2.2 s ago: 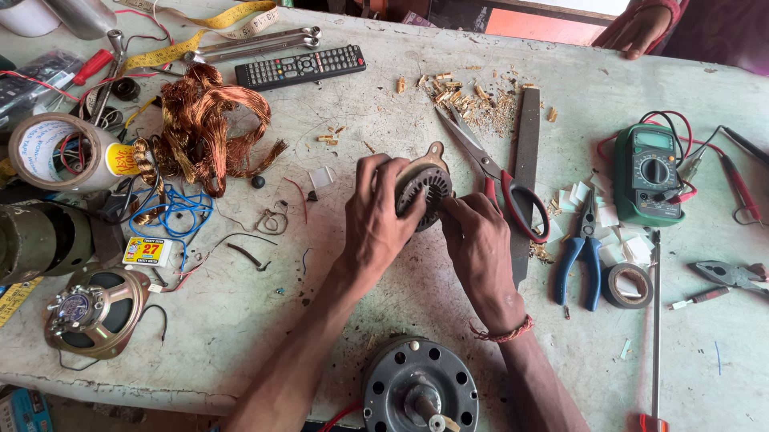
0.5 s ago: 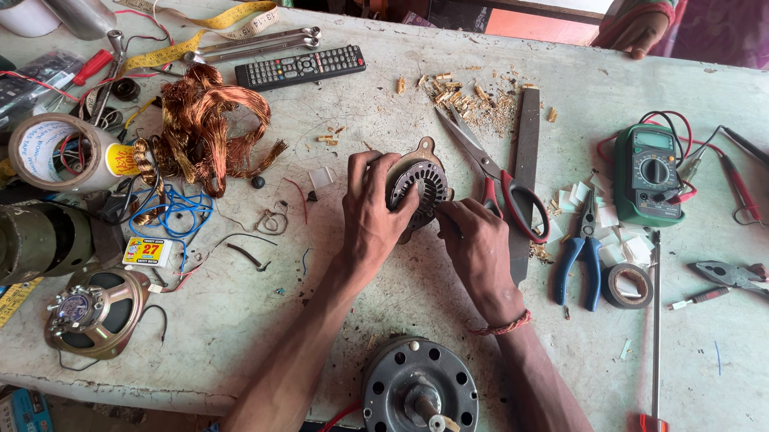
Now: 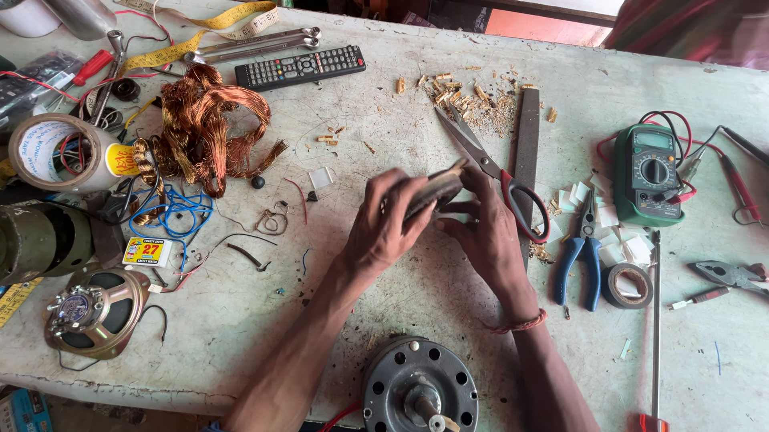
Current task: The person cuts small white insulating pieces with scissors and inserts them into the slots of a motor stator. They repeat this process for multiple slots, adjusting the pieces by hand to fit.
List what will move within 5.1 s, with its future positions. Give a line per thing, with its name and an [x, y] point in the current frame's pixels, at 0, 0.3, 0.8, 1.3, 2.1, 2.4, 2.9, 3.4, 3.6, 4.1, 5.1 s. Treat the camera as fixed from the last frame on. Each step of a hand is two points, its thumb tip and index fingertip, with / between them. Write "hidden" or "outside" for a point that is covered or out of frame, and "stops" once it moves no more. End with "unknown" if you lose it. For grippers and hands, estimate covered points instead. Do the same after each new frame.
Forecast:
round slotted metal motor stator: [433, 192] [453, 217] [460, 220] [447, 204] [426, 184] [425, 185] [427, 188] [429, 191] [445, 203] [463, 222] [442, 197]
left hand: [432, 198]/[422, 177] [448, 241]/[438, 248] [442, 236]/[437, 248] [437, 212]/[416, 185] [421, 181]/[393, 163] [422, 182]/[392, 163] [425, 186]/[396, 164] [427, 195]/[399, 171] [444, 217]/[422, 197] [452, 247]/[443, 251] [438, 207]/[410, 177]
right hand: [442, 224]/[462, 173] [477, 200]/[482, 179] [474, 212]/[492, 182] [455, 211]/[479, 186] [445, 212]/[472, 160] [444, 214]/[470, 172] [446, 213]/[464, 178] [444, 215]/[468, 187] [451, 207]/[466, 180] [478, 211]/[498, 190] [459, 219]/[484, 173]

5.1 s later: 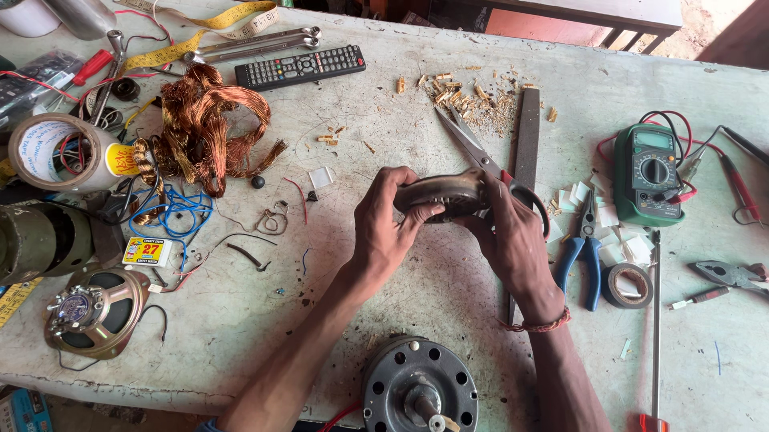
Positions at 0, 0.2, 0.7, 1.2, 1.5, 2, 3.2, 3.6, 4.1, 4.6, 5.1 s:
round slotted metal motor stator: [442, 197] [440, 197] [441, 197] [456, 217] [459, 219] [432, 192] [426, 192] [418, 186] [414, 183] [411, 183] [406, 186]
left hand: [438, 207]/[410, 177] [440, 202]/[412, 174] [438, 205]/[410, 178] [456, 245]/[441, 245] [449, 249]/[442, 252] [431, 195]/[409, 172] [428, 187]/[405, 166] [417, 176]/[394, 159] [413, 171]/[391, 159] [410, 168]/[386, 154] [404, 163]/[375, 162]
right hand: [459, 219]/[484, 173] [456, 223]/[480, 176] [451, 218]/[486, 183] [470, 214]/[493, 189] [474, 212]/[495, 192] [444, 213]/[469, 167] [438, 221]/[467, 167] [445, 211]/[461, 185] [433, 218]/[432, 202] [427, 238]/[418, 225] [456, 207]/[457, 199]

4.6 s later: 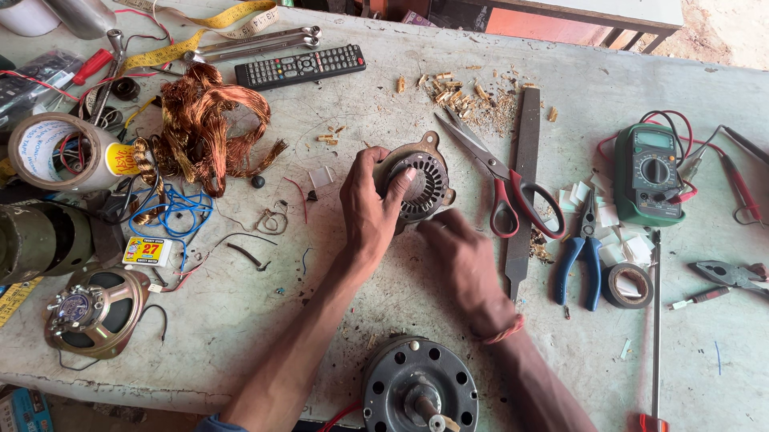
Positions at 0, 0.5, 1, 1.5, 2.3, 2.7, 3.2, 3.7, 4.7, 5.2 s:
red-handled scissors: [494, 166] [494, 166] [494, 166] [494, 165] [450, 193] [427, 197] [424, 194] [425, 195] [434, 196] [435, 194]
small white insulating piece: [321, 178] [321, 178] hidden hidden [377, 164] [371, 168] [373, 165] [374, 160] [381, 161] [384, 162]
left hand: [411, 168]/[387, 155] [405, 164]/[376, 162] [340, 169]/[325, 163] [336, 179]/[316, 163] [380, 166]/[378, 153] [382, 171]/[371, 154] [382, 171]/[367, 154] [382, 168]/[367, 158] [383, 169]/[374, 157] [393, 174]/[385, 163]
right hand: [428, 239]/[419, 225] [457, 208]/[458, 200] [503, 191]/[506, 184] [504, 213]/[527, 184] [410, 248]/[465, 189] [410, 239]/[447, 194] [414, 232]/[443, 192] [416, 244]/[442, 187] [439, 231]/[447, 188] [438, 233]/[447, 188]

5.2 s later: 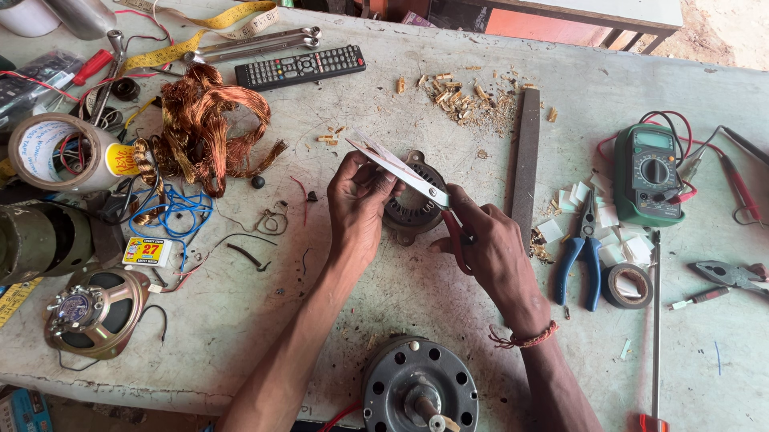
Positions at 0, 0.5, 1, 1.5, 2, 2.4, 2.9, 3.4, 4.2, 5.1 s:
red-handled scissors: [434, 193] [434, 195] [492, 169] [502, 166] [452, 177] [486, 170] [445, 180] [489, 167] stops
small white insulating piece: [383, 161] [386, 164] [388, 167] [396, 172] [395, 163] [401, 167] [389, 168] [394, 170] [440, 203] [445, 214]
left hand: [392, 173]/[385, 163] [394, 175]/[388, 167] [384, 168]/[392, 152] [395, 171]/[396, 162] [393, 170]/[394, 154] [402, 176]/[395, 156] [385, 167]/[381, 162] [396, 172]/[391, 160] [438, 198]/[437, 189] [442, 207]/[448, 201]
right hand: [438, 232]/[446, 188] [444, 225]/[448, 190] [498, 216]/[518, 175] [507, 216]/[527, 171] [438, 233]/[477, 180] [473, 221]/[511, 176] [433, 219]/[463, 173] [499, 223]/[517, 174] [454, 209]/[458, 197] [465, 210]/[461, 206]

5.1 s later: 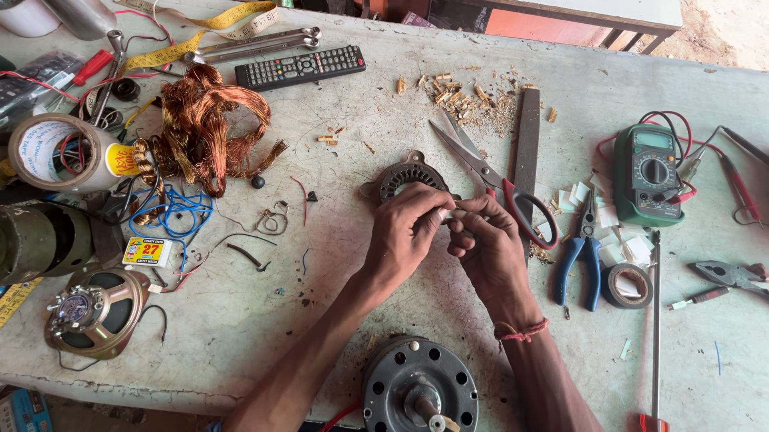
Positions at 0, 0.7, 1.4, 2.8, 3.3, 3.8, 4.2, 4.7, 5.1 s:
round slotted metal motor stator: [411, 194] [411, 194] [411, 194] [411, 196] [409, 186] [422, 192] [405, 184] [393, 189] [393, 189]
small white insulating piece: [446, 215] [430, 205] [437, 202] hidden hidden hidden [438, 209] [436, 200] [407, 176]
left hand: [442, 208]/[448, 202] [428, 195]/[422, 196] [440, 209]/[439, 194] [405, 187]/[385, 169] [404, 180]/[381, 160] [422, 193]/[400, 167] [401, 172]/[370, 149] [433, 195]/[426, 187] [408, 176]/[411, 171]
right hand: [466, 211]/[462, 207] [435, 217]/[431, 205] [448, 211]/[443, 201] [437, 219]/[437, 211] [434, 218]/[438, 213] [438, 224]/[438, 210] [432, 221]/[441, 199] [429, 213]/[447, 189] [492, 196]/[521, 185]

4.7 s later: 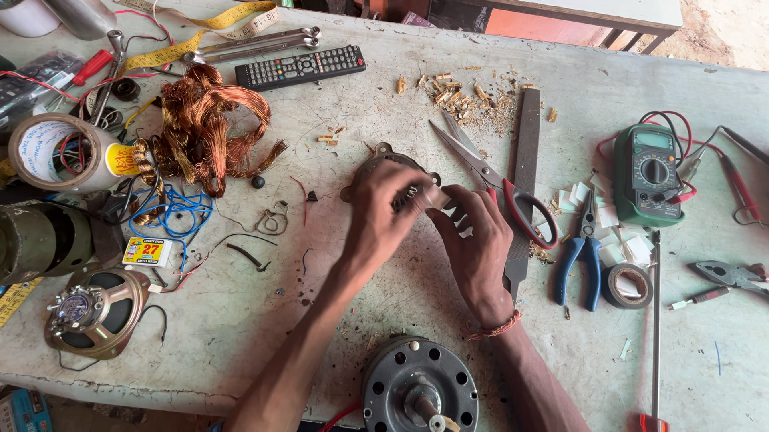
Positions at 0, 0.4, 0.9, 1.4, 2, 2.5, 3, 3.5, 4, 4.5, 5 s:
red-handled scissors: [487, 173] [486, 173] [477, 174] [477, 178] [429, 195] [431, 197] [434, 197] [435, 193] [467, 175] [438, 191] [431, 195]
small white insulating piece: [436, 199] [407, 175] [404, 169] [391, 160] [387, 160] [389, 157] [390, 154] [396, 154] [401, 161] [396, 162] [389, 159]
left hand: [432, 195]/[426, 187] [407, 175]/[410, 171] [405, 170]/[400, 159] [392, 163]/[384, 152] [393, 166]/[380, 151] [392, 163]/[384, 152] [390, 164]/[384, 154] [398, 168]/[392, 156] [398, 169]/[396, 152] [397, 169]/[391, 153] [393, 165]/[384, 153]
right hand: [429, 213]/[447, 188] [492, 196]/[521, 184] [484, 227]/[498, 181] [434, 244]/[483, 177] [409, 260]/[446, 198] [416, 264]/[444, 200] [424, 257]/[448, 199] [432, 240]/[449, 194] [457, 225]/[488, 178] [420, 253]/[451, 193] [417, 257]/[446, 200]

